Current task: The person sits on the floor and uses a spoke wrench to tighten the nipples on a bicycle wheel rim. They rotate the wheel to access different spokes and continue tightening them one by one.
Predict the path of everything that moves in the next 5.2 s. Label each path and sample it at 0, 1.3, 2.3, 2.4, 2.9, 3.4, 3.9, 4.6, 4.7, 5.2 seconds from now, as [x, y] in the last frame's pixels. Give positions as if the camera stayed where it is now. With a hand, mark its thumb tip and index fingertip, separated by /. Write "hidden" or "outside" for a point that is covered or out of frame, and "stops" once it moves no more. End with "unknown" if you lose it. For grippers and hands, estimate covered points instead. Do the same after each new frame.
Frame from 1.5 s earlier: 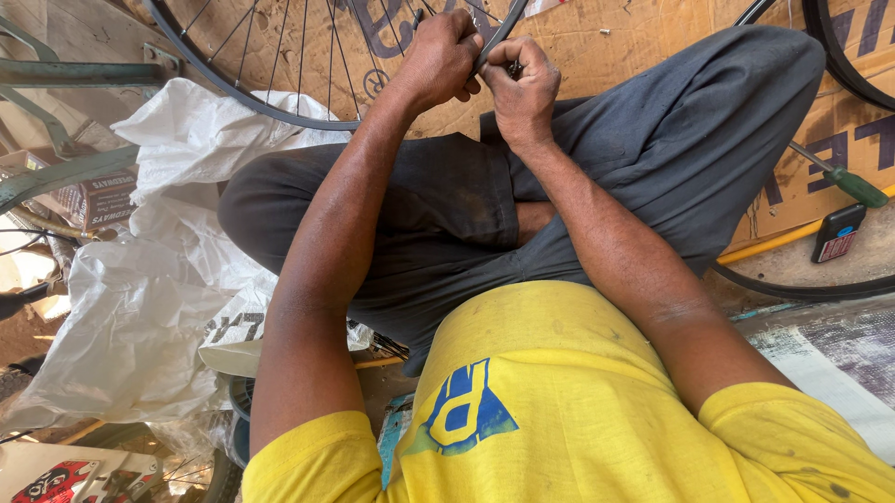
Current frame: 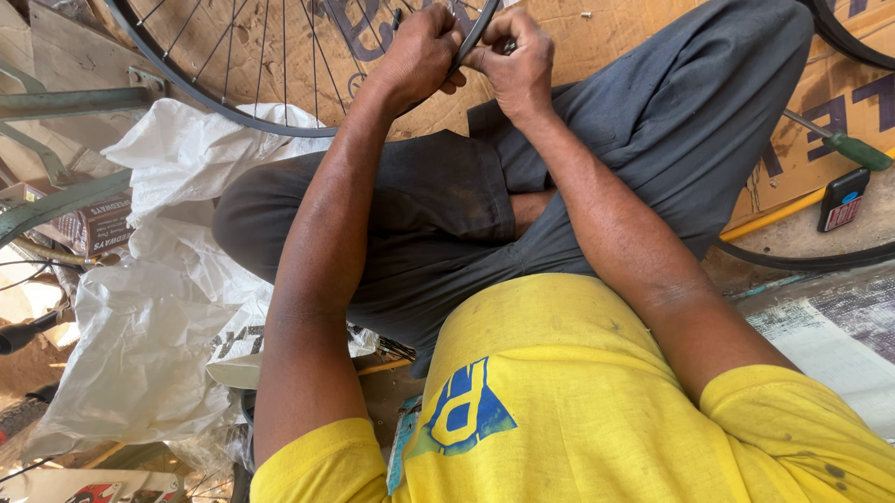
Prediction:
black spoked bicycle wheel: [301, 53] [310, 51] [290, 36] [294, 40] [301, 46] [312, 55] [303, 49] [313, 41] stops
left hand: [455, 28]/[457, 39] [459, 43]/[448, 58] [461, 44]/[443, 60] [460, 48]/[446, 59] [463, 48]/[445, 61] [432, 68]/[413, 83] outside outside outside [446, 41]/[433, 47]
right hand: [462, 51]/[482, 46] [467, 66]/[469, 64] [519, 12]/[507, 10] [524, 5]/[510, 11] [505, 5]/[503, 16] [508, 7]/[513, 16] [490, 20]/[498, 27] [506, 15]/[508, 12] [509, 17]/[507, 10] [489, 41]/[488, 36]

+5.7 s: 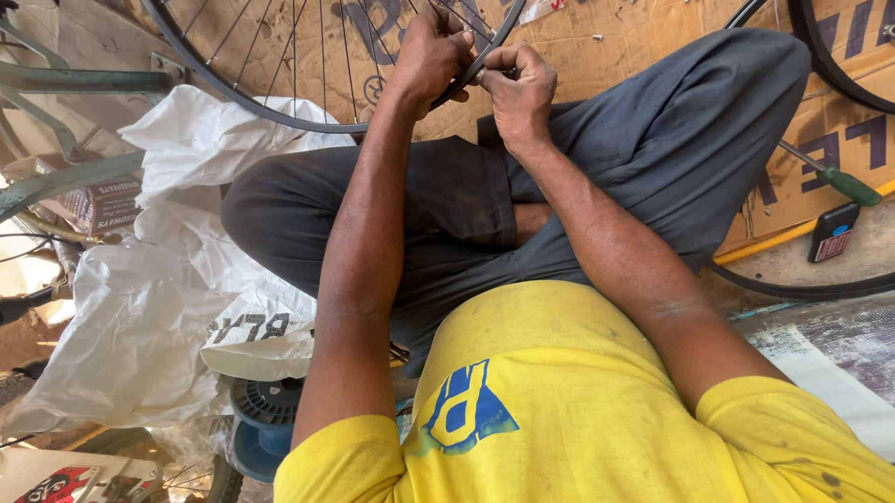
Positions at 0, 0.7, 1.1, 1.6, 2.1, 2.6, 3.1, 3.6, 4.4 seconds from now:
black spoked bicycle wheel: [333, 50] [336, 62] [337, 64] [335, 55] outside outside outside outside outside
left hand: [469, 30]/[460, 33] [466, 27]/[465, 34] [466, 27]/[467, 32] [465, 24]/[462, 30] [468, 31]/[449, 29] [464, 50]/[460, 53] [477, 41]/[462, 55] [474, 33]/[462, 46] [470, 43]/[462, 52]
right hand: [476, 69]/[486, 65] [472, 75]/[478, 76] [476, 68]/[485, 67] [472, 67]/[485, 68] [474, 68]/[482, 61] [473, 70]/[478, 59] [484, 58]/[490, 51] [488, 53]/[491, 49] [483, 64]/[484, 57]

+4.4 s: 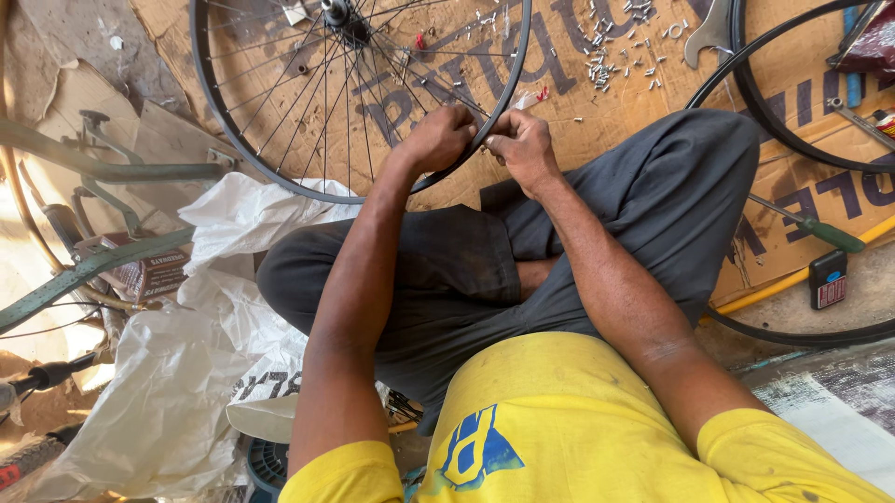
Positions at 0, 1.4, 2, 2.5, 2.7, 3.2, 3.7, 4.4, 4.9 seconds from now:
black spoked bicycle wheel: [357, 59] [353, 106] [350, 102] [351, 109] [352, 108] [349, 107] [349, 108] [352, 109] [352, 114]
handful of silver spoke nipples: hidden hidden [503, 134] [504, 134] hidden hidden hidden hidden [541, 111]
left hand: [478, 124]/[471, 131] [476, 105]/[477, 120] [474, 110]/[476, 122] [471, 113]/[474, 125] [472, 112]/[474, 125] [477, 109]/[468, 130] [478, 109]/[468, 128] [478, 114]/[465, 133] [470, 128]/[467, 140]
right hand: [489, 140]/[490, 135] [505, 130]/[503, 122] [478, 131]/[485, 132] [476, 134]/[486, 132] [475, 133]/[486, 130] [473, 135]/[481, 129] [479, 137]/[481, 130] [480, 141]/[480, 134] [538, 100]/[534, 90]

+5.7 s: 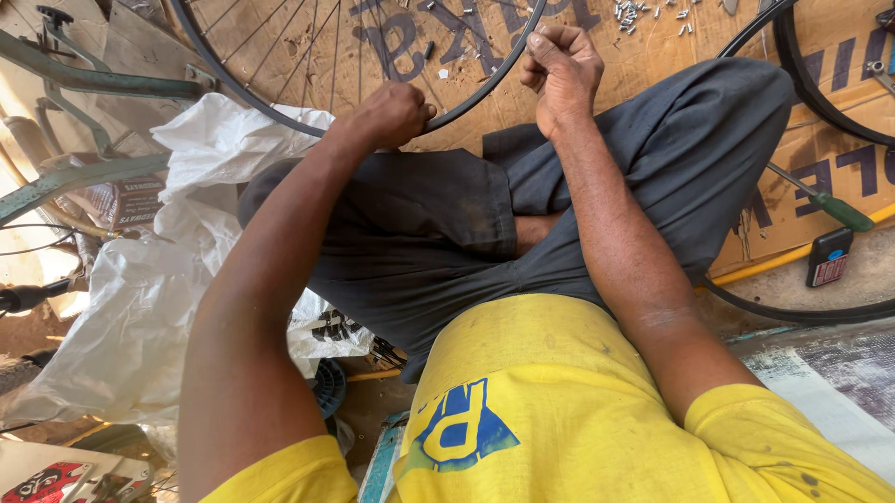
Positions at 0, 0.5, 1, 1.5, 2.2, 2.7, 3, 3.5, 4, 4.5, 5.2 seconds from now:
black spoked bicycle wheel: [357, 53] [349, 42] [343, 44] [345, 39] [351, 44] [349, 48] [349, 51] [348, 53] [349, 57] [349, 46] [346, 24]
left hand: [434, 108]/[414, 130] outside outside outside [459, 71]/[450, 77] [484, 32]/[475, 36] [485, 34]/[475, 35] [482, 34]/[476, 35] [484, 35]/[477, 38] [478, 47]/[468, 39] [503, 33]/[485, 51]
right hand: [536, 36]/[547, 36] [527, 41]/[534, 41] [526, 46]/[537, 46] [522, 40]/[530, 44] [529, 37]/[531, 39] [499, 79]/[500, 74] [493, 71]/[501, 69] [491, 70]/[501, 71] [491, 66]/[503, 67] [494, 62]/[506, 55] [503, 54]/[511, 48]

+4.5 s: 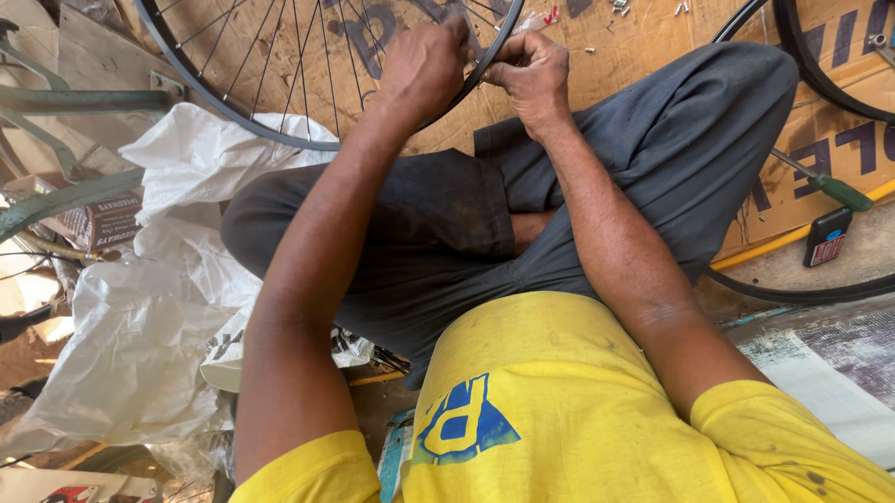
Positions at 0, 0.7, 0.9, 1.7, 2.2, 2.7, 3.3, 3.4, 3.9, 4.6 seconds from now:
black spoked bicycle wheel: [329, 59] [324, 36] [320, 36] [323, 44] [319, 46] [316, 52] [322, 51] stops
left hand: [464, 50]/[453, 42] [489, 33]/[472, 52] [482, 34]/[471, 44] [481, 52]/[467, 62] [440, 70]/[424, 71] [454, 38]/[442, 47] [459, 62]/[463, 54] [463, 60]/[464, 51] [470, 32]/[469, 55] [470, 39]/[471, 57]
right hand: [482, 64]/[493, 57] [490, 56]/[499, 49] [486, 54]/[497, 49] [556, 22]/[548, 16] [537, 21]/[535, 24] [528, 36]/[522, 25] [495, 71]/[494, 63] [493, 67]/[496, 61] [479, 69]/[480, 69] [473, 76]/[483, 74]

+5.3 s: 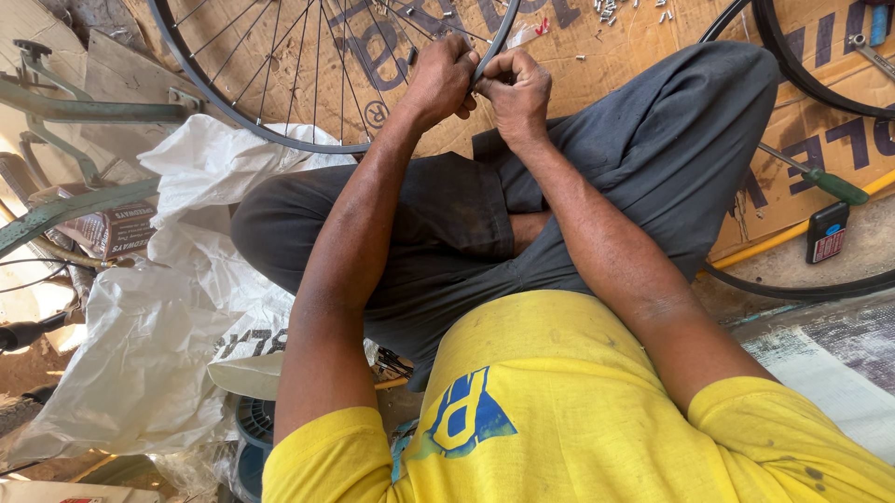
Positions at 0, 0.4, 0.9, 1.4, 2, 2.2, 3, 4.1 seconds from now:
black spoked bicycle wheel: [331, 59] [329, 63] [326, 63] [331, 60] [331, 58] [333, 56] [331, 59] [325, 3]
left hand: [471, 50]/[472, 67] [469, 49]/[472, 66] [469, 48]/[471, 64] [471, 60]/[466, 79] [471, 67]/[466, 76] [473, 63]/[460, 80] [474, 65]/[469, 75] [483, 94]/[464, 89]
right hand: [475, 79]/[487, 74] [475, 74]/[487, 74] [476, 74]/[488, 66] [477, 84]/[481, 79] [477, 90]/[480, 84] [477, 89]/[481, 83] [479, 87]/[481, 81] outside

